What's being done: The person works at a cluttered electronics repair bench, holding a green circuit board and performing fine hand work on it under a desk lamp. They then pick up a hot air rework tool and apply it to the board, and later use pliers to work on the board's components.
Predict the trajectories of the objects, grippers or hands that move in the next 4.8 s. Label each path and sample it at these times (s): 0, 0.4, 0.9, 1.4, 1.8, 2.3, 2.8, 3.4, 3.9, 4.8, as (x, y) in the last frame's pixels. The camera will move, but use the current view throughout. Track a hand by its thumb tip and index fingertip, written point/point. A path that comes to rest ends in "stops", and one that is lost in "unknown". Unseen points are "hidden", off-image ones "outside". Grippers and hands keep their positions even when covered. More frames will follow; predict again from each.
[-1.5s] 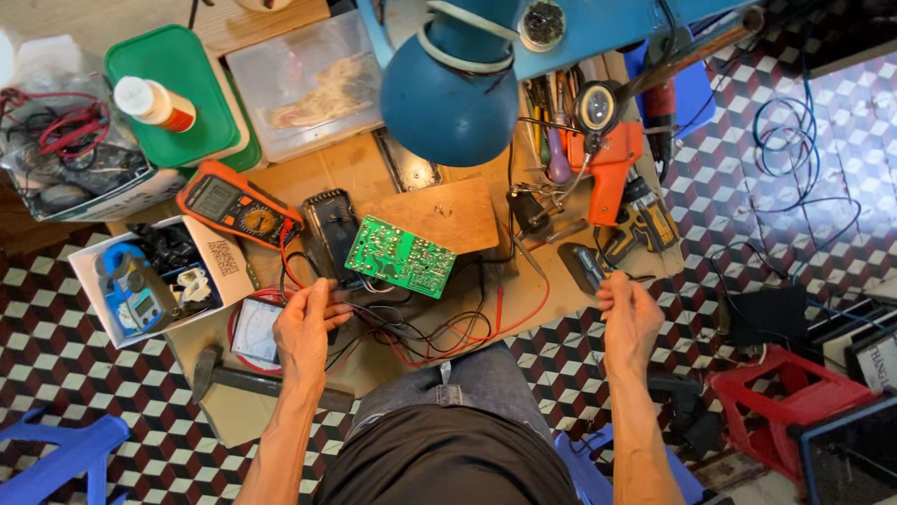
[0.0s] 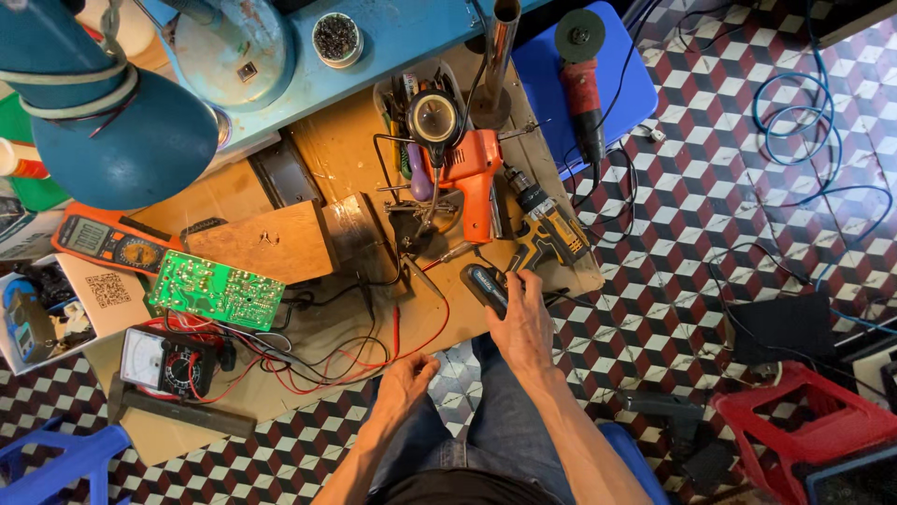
tiny electronic component with wire leads: hidden hidden hidden hidden (375, 272) (245, 171) (245, 172) (244, 172) (239, 171) (255, 167)
small thin metal blade: hidden hidden hidden hidden (427, 251) (281, 168) hidden hidden hidden hidden
left hand: (436, 361)/(432, 365) (453, 370)/(452, 371) (458, 375)/(458, 377) (432, 376)/(433, 377) (365, 294)/(377, 281) (227, 176)/(251, 177) (235, 160)/(254, 166) (227, 171)/(246, 176) (222, 174)/(240, 181) (235, 173)/(261, 175)
right hand: (488, 307)/(511, 274) (524, 225)/(522, 213) (517, 216)/(514, 215) (509, 217)/(510, 209) (439, 272)/(442, 266) (281, 167)/(281, 161) (234, 157)/(230, 141) (239, 171)/(238, 154) stops

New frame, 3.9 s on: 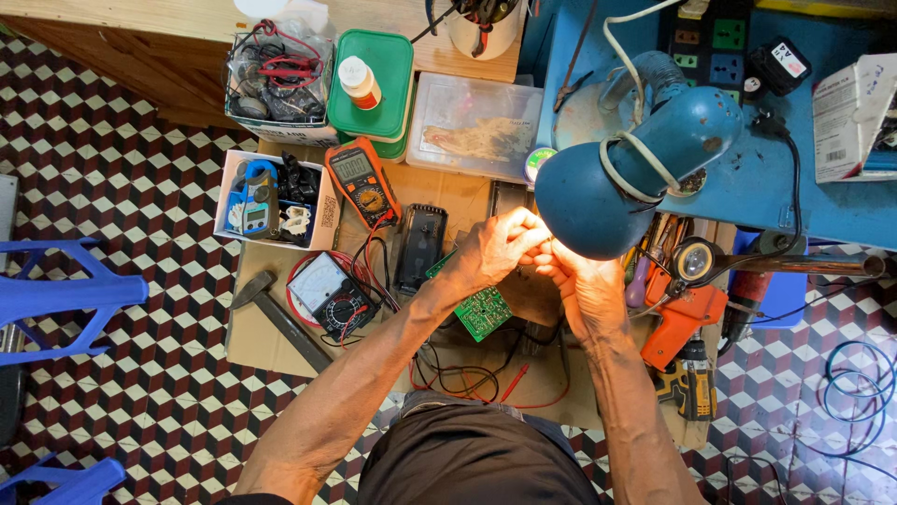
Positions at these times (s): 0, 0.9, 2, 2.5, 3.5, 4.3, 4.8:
left hand: (543, 233)/(538, 238) (544, 233)/(548, 239) (543, 236)/(551, 242) (549, 238)/(554, 244) stops
right hand: (559, 241)/(557, 225) (563, 242)/(561, 227) (562, 250)/(562, 234) (567, 250)/(563, 236) (568, 254)/(564, 242) stops

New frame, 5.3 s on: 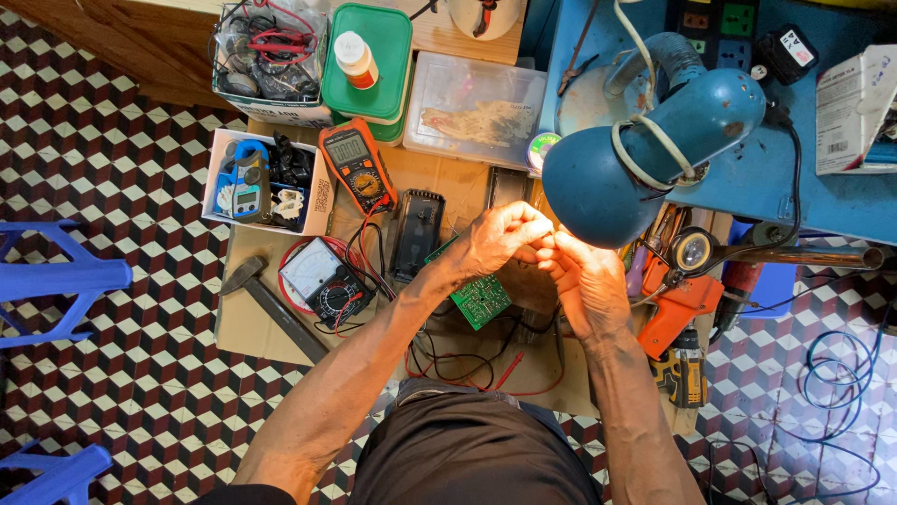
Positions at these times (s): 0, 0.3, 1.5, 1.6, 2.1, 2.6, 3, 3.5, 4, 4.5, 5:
tiny electronic component with wire leads: (554, 226) (554, 226) (556, 225) (556, 226) (555, 233) hidden hidden hidden hidden (471, 279) (470, 267)
left hand: (541, 222)/(547, 232) (540, 223)/(546, 232) (544, 222)/(549, 232) (543, 223)/(549, 232) (541, 230)/(545, 239) (571, 331)/(576, 324) (556, 381)/(559, 376) (528, 404)/(520, 403) (457, 329)/(458, 333) (461, 283)/(462, 288) (461, 270)/(466, 277)
right hand: (563, 235)/(557, 228) (563, 236)/(556, 228) (562, 236)/(551, 228) (563, 236)/(553, 229) (555, 244)/(547, 234) (649, 376)/(651, 369) (676, 363)/(676, 360) (629, 382)/(615, 381) (524, 277)/(534, 263) (530, 284)/(537, 270) (528, 285)/(533, 277)

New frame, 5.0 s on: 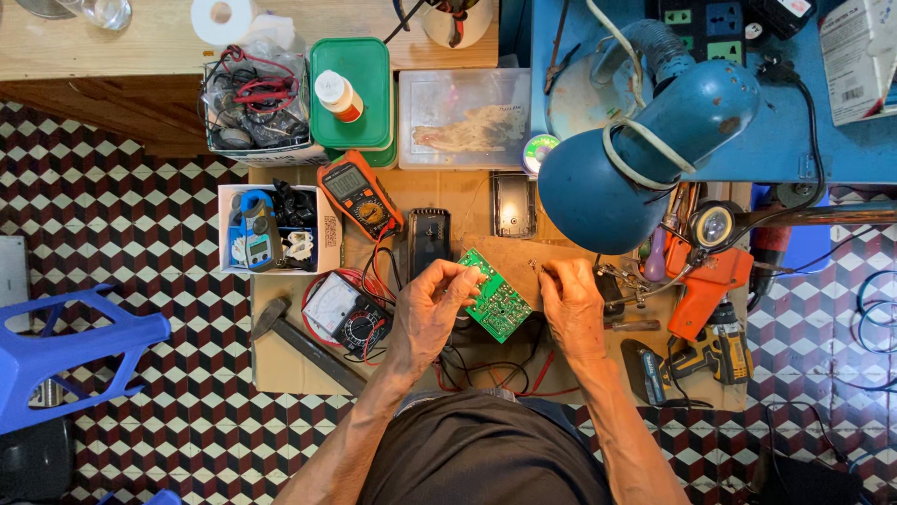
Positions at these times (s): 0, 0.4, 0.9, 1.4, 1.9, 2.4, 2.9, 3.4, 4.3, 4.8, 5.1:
tiny electronic component with wire leads: (481, 269) (497, 265) (471, 262) (482, 267) (561, 235) stops
left hand: (472, 274)/(478, 279) (488, 270)/(490, 275) (462, 266)/(469, 270) (472, 272)/(478, 271) (547, 236)/(555, 238) (545, 223)/(548, 224) (547, 227)/(555, 228) stops
right hand: (544, 275)/(548, 266) (548, 278)/(548, 264) (552, 277)/(557, 271) (547, 268)/(553, 269) (572, 243)/(567, 231) (570, 239)/(568, 221) (570, 239)/(567, 224) (575, 240)/(573, 224) (571, 238)/(566, 224) (567, 240)/(566, 221) (566, 243)/(566, 223)

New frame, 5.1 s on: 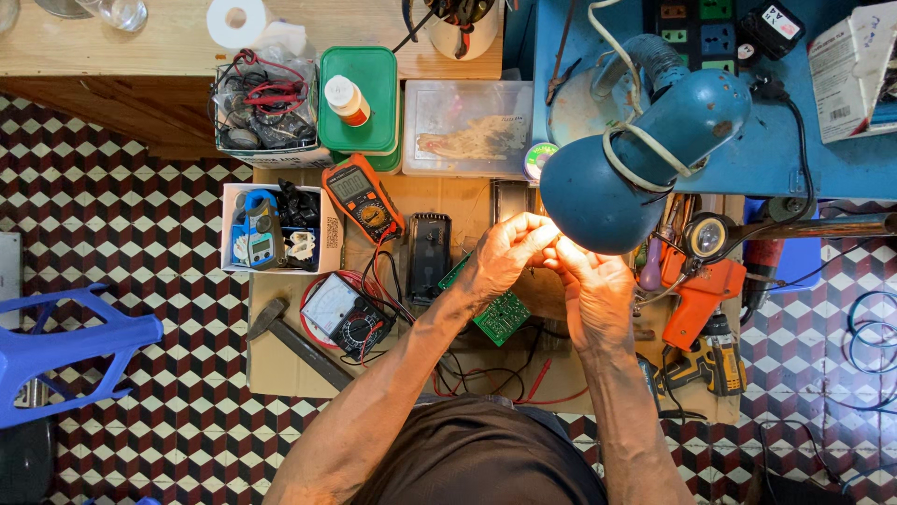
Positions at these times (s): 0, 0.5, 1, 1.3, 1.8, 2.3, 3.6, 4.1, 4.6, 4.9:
right hand: (563, 246)/(564, 227) (568, 244)/(571, 227) (563, 245)/(566, 226) (563, 246)/(569, 225) (564, 242)/(569, 222) (566, 238)/(582, 218) (563, 255)/(583, 242) (575, 256)/(583, 234) stops

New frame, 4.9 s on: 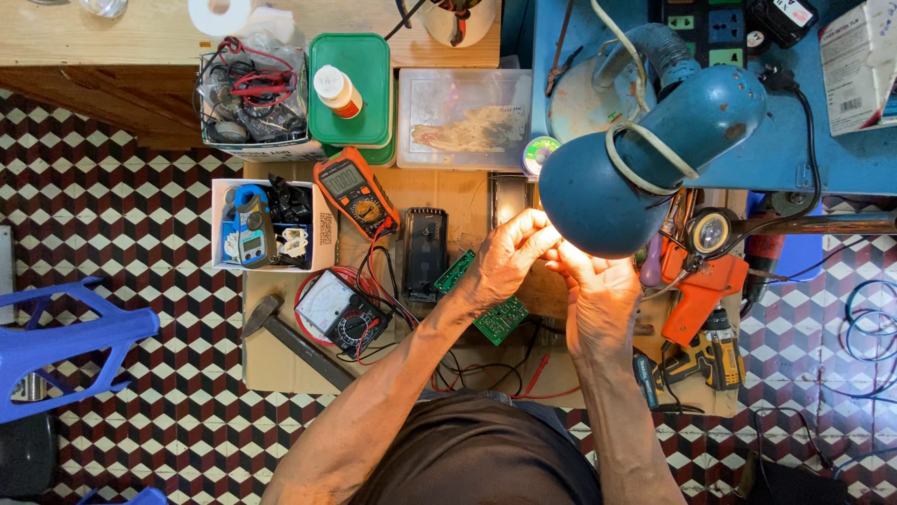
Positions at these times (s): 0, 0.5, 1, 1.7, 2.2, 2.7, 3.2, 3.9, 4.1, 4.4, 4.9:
left hand: (552, 232)/(558, 237) (556, 249)/(554, 243) (523, 255)/(525, 246) (517, 265)/(515, 261) (510, 260)/(501, 258) (543, 261)/(535, 251) (553, 244)/(552, 242) (547, 230)/(555, 230) stops
right hand: (567, 247)/(579, 225) (571, 260)/(575, 240) (559, 287)/(565, 282) (570, 291)/(569, 281) (579, 289)/(579, 278) (558, 260)/(553, 254) (573, 243)/(565, 238) stops

